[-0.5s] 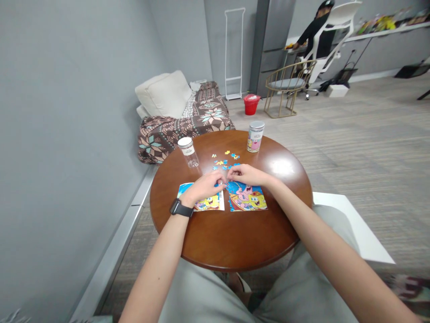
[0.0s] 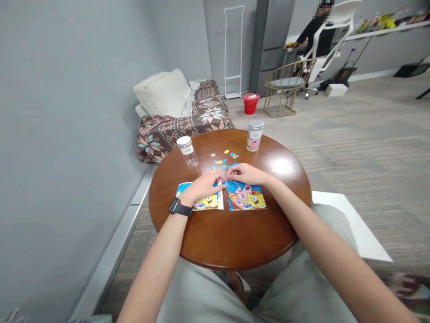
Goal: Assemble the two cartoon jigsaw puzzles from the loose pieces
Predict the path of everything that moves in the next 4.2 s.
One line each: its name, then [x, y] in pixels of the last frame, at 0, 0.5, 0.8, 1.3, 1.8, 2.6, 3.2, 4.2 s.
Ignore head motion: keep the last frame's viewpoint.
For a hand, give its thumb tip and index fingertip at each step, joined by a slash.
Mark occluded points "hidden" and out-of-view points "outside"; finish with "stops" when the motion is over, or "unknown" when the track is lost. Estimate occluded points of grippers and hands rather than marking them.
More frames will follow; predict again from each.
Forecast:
small blue puzzle piece: hidden hidden hidden hidden hidden [246, 172] [243, 170] [235, 167]
right hand: [228, 179]/[227, 181] [228, 179]/[228, 181] [228, 179]/[228, 181] [228, 179]/[228, 181] [228, 178]/[228, 181] [238, 160]/[237, 162] [247, 173]/[237, 171] [233, 169]/[233, 166]

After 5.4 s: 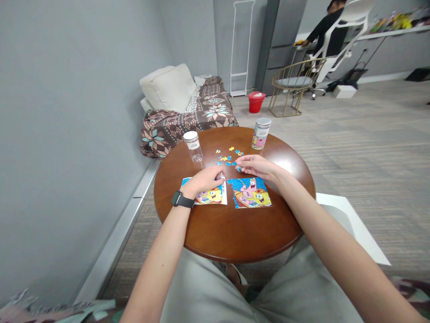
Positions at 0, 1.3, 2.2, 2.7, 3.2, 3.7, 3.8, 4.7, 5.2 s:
left hand: [224, 179]/[222, 180] [224, 179]/[221, 179] [224, 179]/[220, 180] [224, 179]/[222, 179] [223, 179]/[223, 179] [222, 180]/[223, 179] [222, 180]/[223, 179] [219, 175]/[222, 172] [220, 175]/[222, 169]

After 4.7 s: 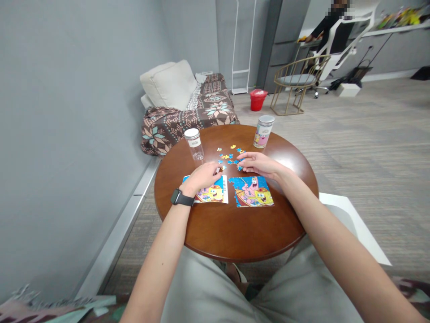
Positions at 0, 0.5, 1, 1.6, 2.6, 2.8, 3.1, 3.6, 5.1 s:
small blue puzzle piece: [240, 168] [238, 165] [240, 164] [240, 162] [241, 163] [239, 164] [238, 164] [240, 161] [243, 158]
left hand: [221, 173]/[223, 170] [221, 174]/[223, 167] [219, 164]/[215, 172] [218, 159]/[216, 167] [225, 162]/[216, 162] [226, 169]/[222, 166] [225, 170]/[223, 168] [226, 171]/[220, 171] [229, 164]/[220, 171]
right hand: [239, 165]/[238, 159] [239, 166]/[238, 161] [238, 162]/[239, 160] [239, 160]/[242, 157] [239, 162]/[241, 159] [239, 163]/[241, 159] [239, 163]/[241, 158] [239, 161]/[240, 161] [240, 156]/[245, 164]

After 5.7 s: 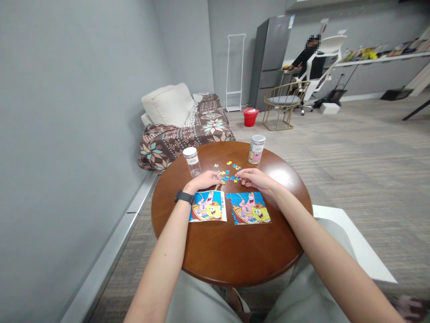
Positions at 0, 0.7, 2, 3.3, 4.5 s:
right hand: [235, 175]/[237, 177] [238, 178]/[239, 175] [236, 181]/[237, 178] stops

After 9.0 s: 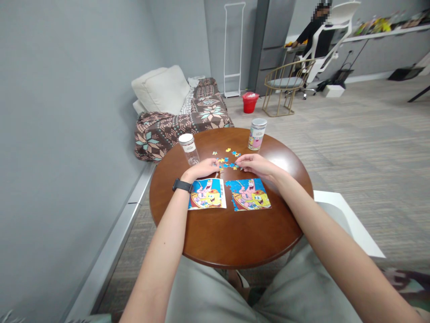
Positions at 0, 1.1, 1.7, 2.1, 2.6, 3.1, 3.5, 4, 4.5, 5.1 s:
left hand: [220, 169]/[218, 170] [221, 165]/[220, 173] [221, 171]/[218, 174] [220, 170]/[216, 174] [219, 170]/[217, 174] [225, 178]/[221, 174] [223, 178]/[220, 176] [223, 177]/[221, 175] [224, 177]/[222, 174] [220, 176]/[216, 173]

